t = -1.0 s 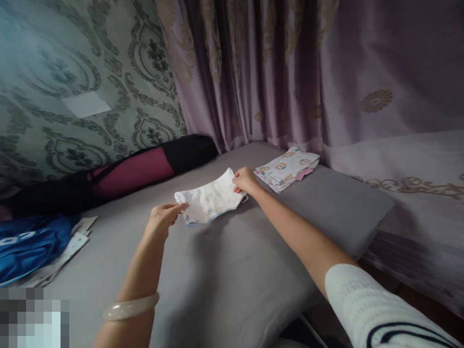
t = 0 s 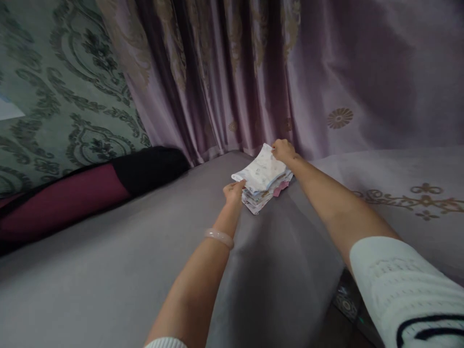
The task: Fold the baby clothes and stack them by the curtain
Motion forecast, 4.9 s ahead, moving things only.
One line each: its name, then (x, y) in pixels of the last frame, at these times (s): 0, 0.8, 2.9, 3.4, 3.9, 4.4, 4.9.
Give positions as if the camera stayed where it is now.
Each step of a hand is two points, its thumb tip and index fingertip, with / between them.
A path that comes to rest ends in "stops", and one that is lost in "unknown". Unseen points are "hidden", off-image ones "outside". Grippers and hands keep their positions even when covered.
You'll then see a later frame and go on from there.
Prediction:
small white baby garment: (260, 171) (262, 176) hidden hidden hidden hidden (252, 181)
left hand: (245, 180)/(244, 184) (250, 184)/(247, 190) outside outside unknown

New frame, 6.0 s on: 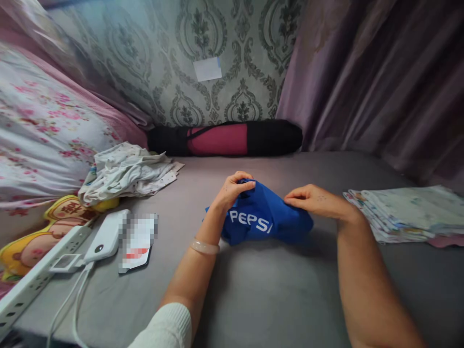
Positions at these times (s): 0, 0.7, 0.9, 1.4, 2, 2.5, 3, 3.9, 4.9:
blue Pepsi T-shirt: (262, 215) (264, 210) (266, 209) (268, 206) (263, 206) (257, 212) (243, 191) (251, 146) (258, 161)
left hand: (256, 184)/(251, 181) (239, 179)/(243, 190) (243, 189)/(244, 193) (244, 185)/(242, 186) (237, 181)/(238, 175) (227, 177)/(226, 180) (173, 136)/(177, 133) (197, 68)/(197, 73) (206, 84)/(203, 84)
right hand: (282, 199)/(279, 205) (284, 174)/(285, 173) (290, 173)/(291, 172) (299, 174)/(299, 174) (296, 177)/(295, 177) (288, 192)/(285, 189) unknown

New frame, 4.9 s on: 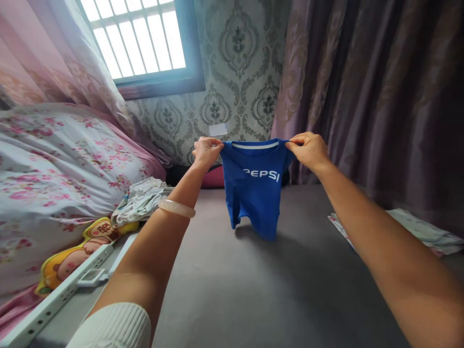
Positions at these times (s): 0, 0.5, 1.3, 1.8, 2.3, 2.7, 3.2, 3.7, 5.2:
blue Pepsi T-shirt: (254, 187) (265, 214) (254, 182) (257, 200) (258, 182) (248, 195) (256, 255) (259, 266) (254, 256)
right hand: (284, 143)/(285, 146) (285, 146)/(285, 147) (290, 142)/(290, 145) (286, 139)/(288, 140) (294, 136)/(290, 138) (303, 130)/(298, 129) (277, 184)/(277, 185) (270, 200)/(271, 202) (277, 211)/(281, 210)

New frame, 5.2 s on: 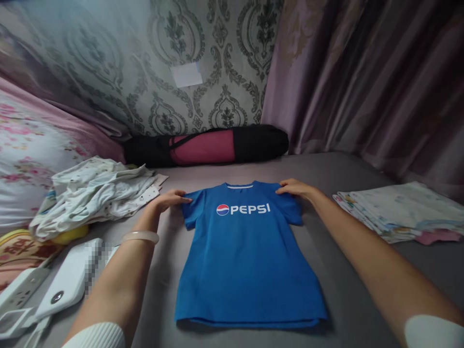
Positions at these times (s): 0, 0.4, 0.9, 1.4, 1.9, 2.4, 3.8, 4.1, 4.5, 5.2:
blue Pepsi T-shirt: (246, 246) (246, 248) (245, 244) (245, 238) (247, 257) (245, 254) (251, 252) stops
left hand: (194, 201)/(189, 198) (197, 196)/(188, 198) (189, 200)/(185, 201) (183, 210)/(177, 208) (183, 313)/(181, 276) (184, 299)/(188, 274) (245, 219)/(237, 205) (241, 201)/(231, 190) (237, 191)/(228, 183) (245, 224)/(239, 209)
right hand: (275, 192)/(279, 191) (277, 190)/(279, 188) (293, 187)/(292, 187) unknown

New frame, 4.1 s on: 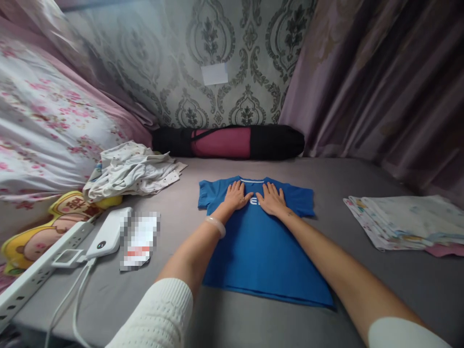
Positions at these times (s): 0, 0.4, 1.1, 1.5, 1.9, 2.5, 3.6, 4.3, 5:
blue Pepsi T-shirt: (260, 237) (260, 237) (260, 237) (260, 237) (260, 237) (256, 231) (255, 229) (248, 232) (245, 232)
left hand: (252, 193)/(243, 183) (249, 184)/(241, 176) (254, 214)/(249, 200) (250, 239)/(251, 221) (265, 225)/(268, 221) (317, 210)/(310, 207) (282, 189)/(279, 188) unknown
right hand: (257, 193)/(264, 185) (261, 183)/(267, 178) (267, 229)/(267, 213) (296, 260)/(291, 236) (306, 238)/(304, 239) (306, 252)/(318, 267) (306, 275)/(309, 276) (292, 277)/(284, 279) (279, 216)/(277, 205)

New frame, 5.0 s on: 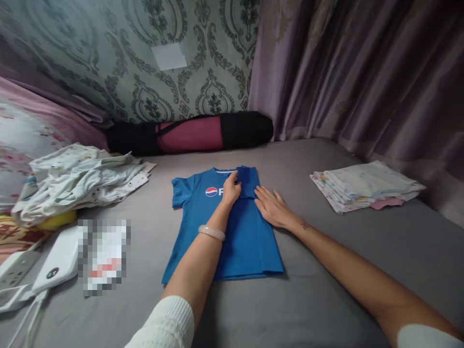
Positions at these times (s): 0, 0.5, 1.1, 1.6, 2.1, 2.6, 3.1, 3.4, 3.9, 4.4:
left hand: (240, 183)/(238, 170) (239, 183)/(237, 171) (239, 184)/(244, 174) (242, 185)/(250, 184) (230, 181)/(234, 175) (227, 179)/(232, 175) (226, 180)/(230, 177) (226, 182)/(231, 178) (227, 191)/(229, 182) (230, 217)/(226, 201)
right hand: (256, 201)/(253, 190) (251, 181)/(251, 173) (259, 166)/(256, 164) (262, 169)/(256, 167) (241, 180)/(248, 172) (238, 178)/(248, 170) (241, 176)/(251, 170) (245, 183)/(250, 176) (244, 210)/(252, 195) (244, 236)/(250, 214)

